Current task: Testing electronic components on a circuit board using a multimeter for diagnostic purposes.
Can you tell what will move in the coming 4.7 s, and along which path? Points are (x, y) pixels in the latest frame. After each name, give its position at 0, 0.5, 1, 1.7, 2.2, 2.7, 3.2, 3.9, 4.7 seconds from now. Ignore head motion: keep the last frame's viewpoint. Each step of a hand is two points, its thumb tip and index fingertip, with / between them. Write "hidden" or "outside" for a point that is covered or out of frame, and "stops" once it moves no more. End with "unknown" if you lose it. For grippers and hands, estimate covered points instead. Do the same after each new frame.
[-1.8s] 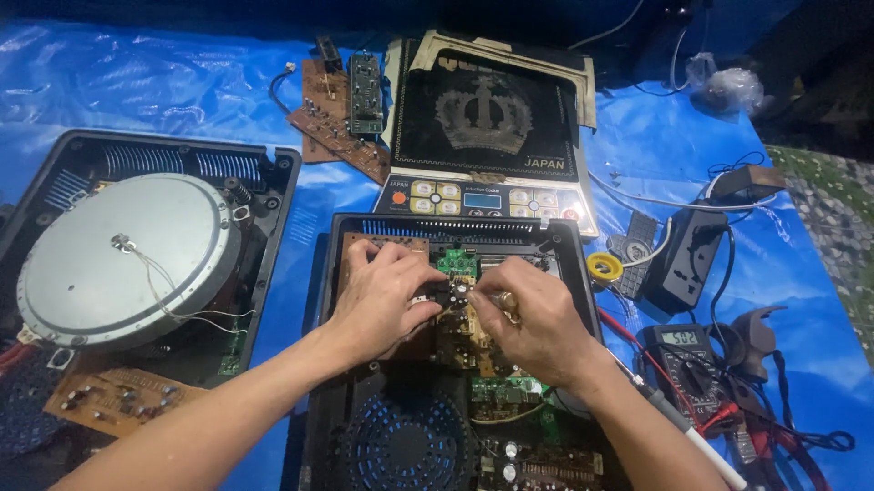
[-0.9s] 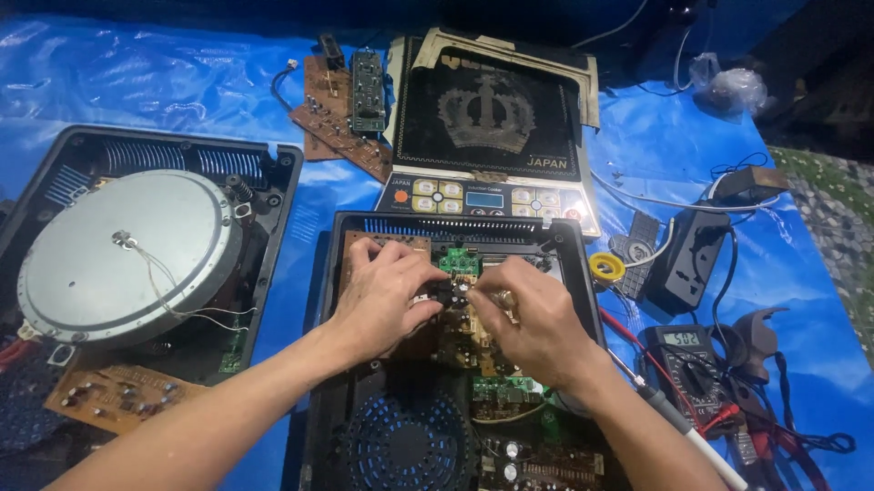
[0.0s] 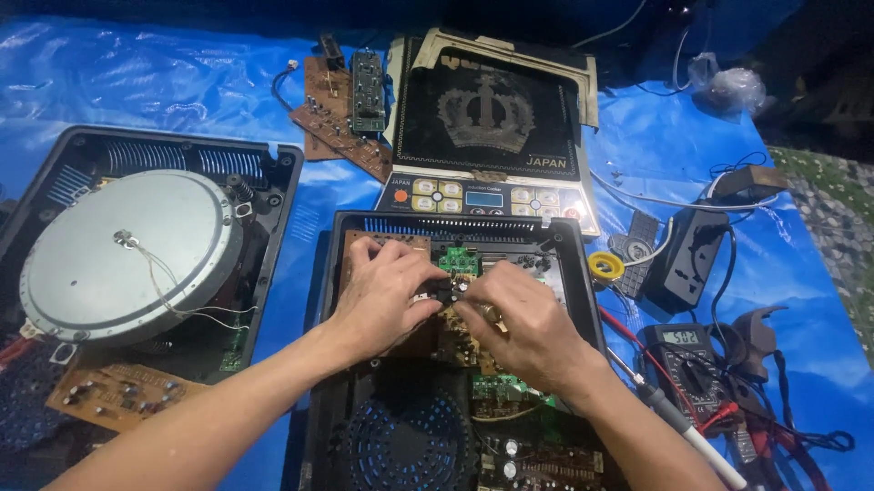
right hand: (458, 307)/(463, 311) (472, 285)/(476, 287) (455, 310)/(458, 312) (476, 283)/(479, 292) (472, 295)/(474, 301) (472, 291)/(473, 296) (459, 311)/(463, 319) (463, 304)/(468, 310) (464, 305)/(467, 306)

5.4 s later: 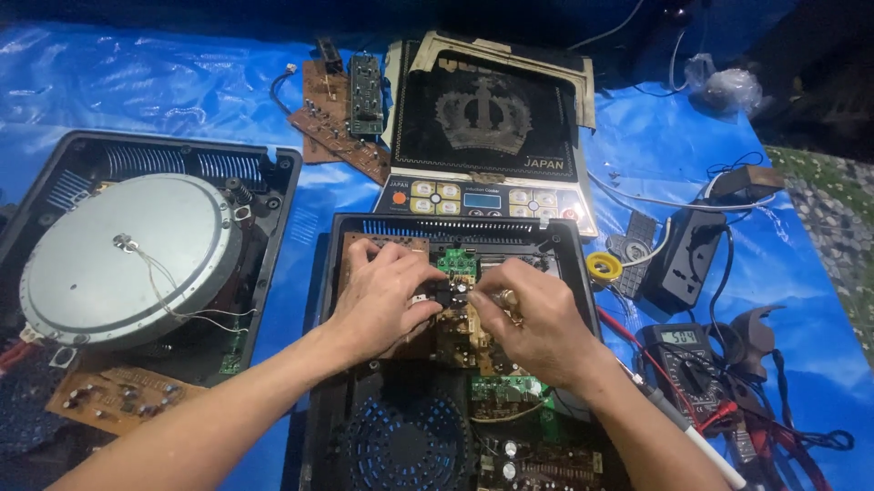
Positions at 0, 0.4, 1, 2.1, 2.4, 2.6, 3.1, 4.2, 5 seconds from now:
right hand: (473, 294)/(476, 295) (479, 289)/(479, 294) (476, 286)/(480, 286) (474, 275)/(473, 282) (483, 276)/(483, 281) (484, 280)/(484, 289) (484, 281)/(483, 289) (479, 278)/(479, 283) (477, 277)/(480, 281)

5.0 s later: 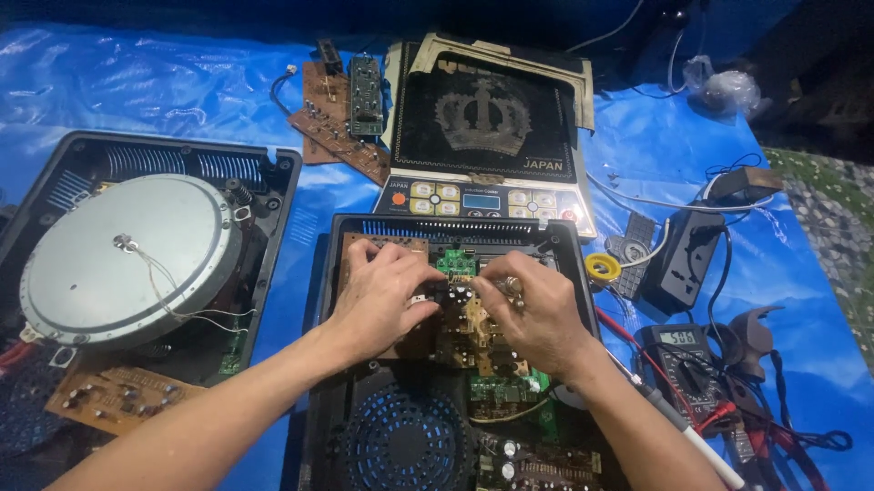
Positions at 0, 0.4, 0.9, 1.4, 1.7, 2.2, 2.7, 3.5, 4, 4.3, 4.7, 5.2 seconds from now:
thin metal hand tool: (470, 278) (473, 278) (473, 281) (473, 283) (472, 284) (472, 286) (480, 275) (486, 265) stops
right hand: (476, 277)/(478, 281) (478, 278)/(480, 282) (480, 280)/(482, 286) (471, 290)/(474, 296) (474, 286)/(478, 294) (476, 286)/(476, 293) (491, 271)/(491, 276) (499, 255)/(499, 260) (502, 254)/(502, 259) (498, 254)/(498, 261) stops

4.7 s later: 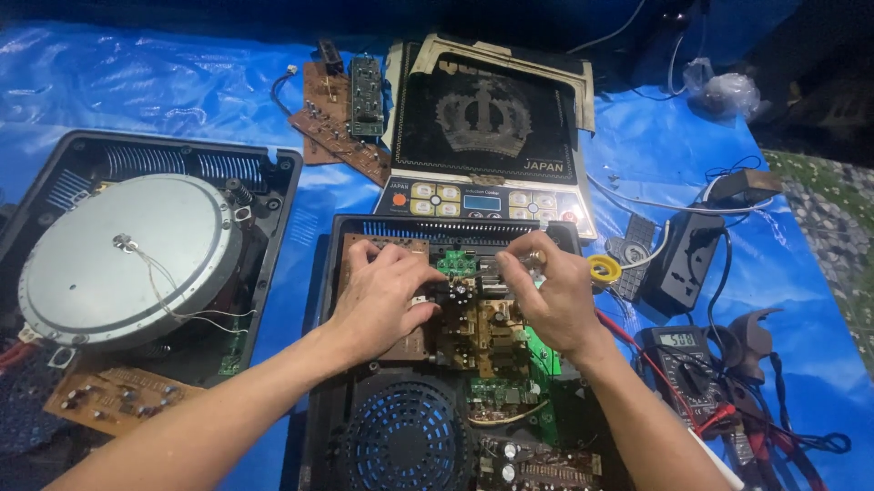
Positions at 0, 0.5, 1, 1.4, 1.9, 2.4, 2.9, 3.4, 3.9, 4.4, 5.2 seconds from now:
thin metal hand tool: (488, 265) (486, 266) (485, 265) (494, 263) (494, 264) (501, 265) (510, 260) (509, 258) (510, 257) (490, 264) (486, 271)
right hand: (501, 254)/(500, 260) (497, 256)/(496, 262) (496, 255)/(497, 260) (505, 254)/(506, 259) (505, 252)/(506, 259) (524, 235)/(514, 247) (535, 225)/(521, 242) (523, 230)/(515, 241) (529, 226)/(515, 240) (496, 255)/(495, 263) (494, 262)/(494, 270)

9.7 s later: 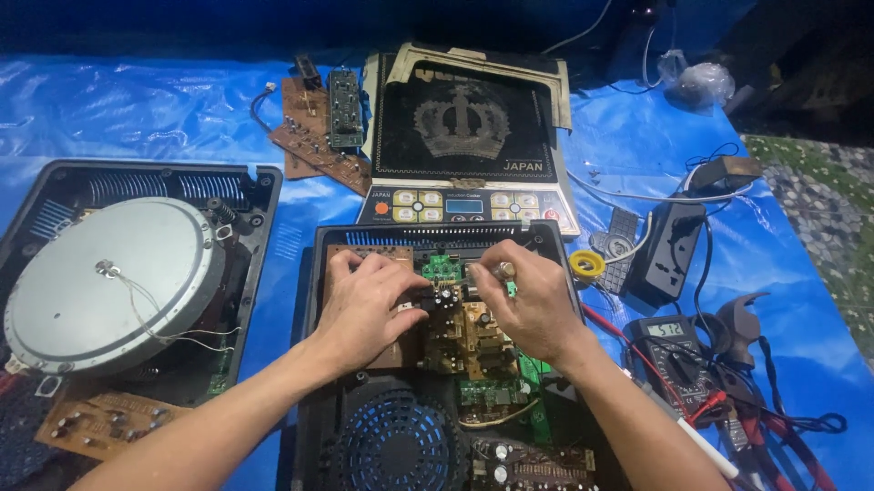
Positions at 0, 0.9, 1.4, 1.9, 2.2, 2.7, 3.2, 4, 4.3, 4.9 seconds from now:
thin metal hand tool: (466, 276) (465, 276) (467, 275) (487, 279) (477, 287) (479, 288) (475, 290) (460, 300) stops
right hand: (473, 265)/(476, 272) (471, 266)/(474, 275) (472, 266)/(475, 274) (502, 274)/(497, 271) (490, 277)/(488, 276) (493, 279)/(494, 280) (489, 280)/(488, 281) (465, 297)/(469, 296) stops

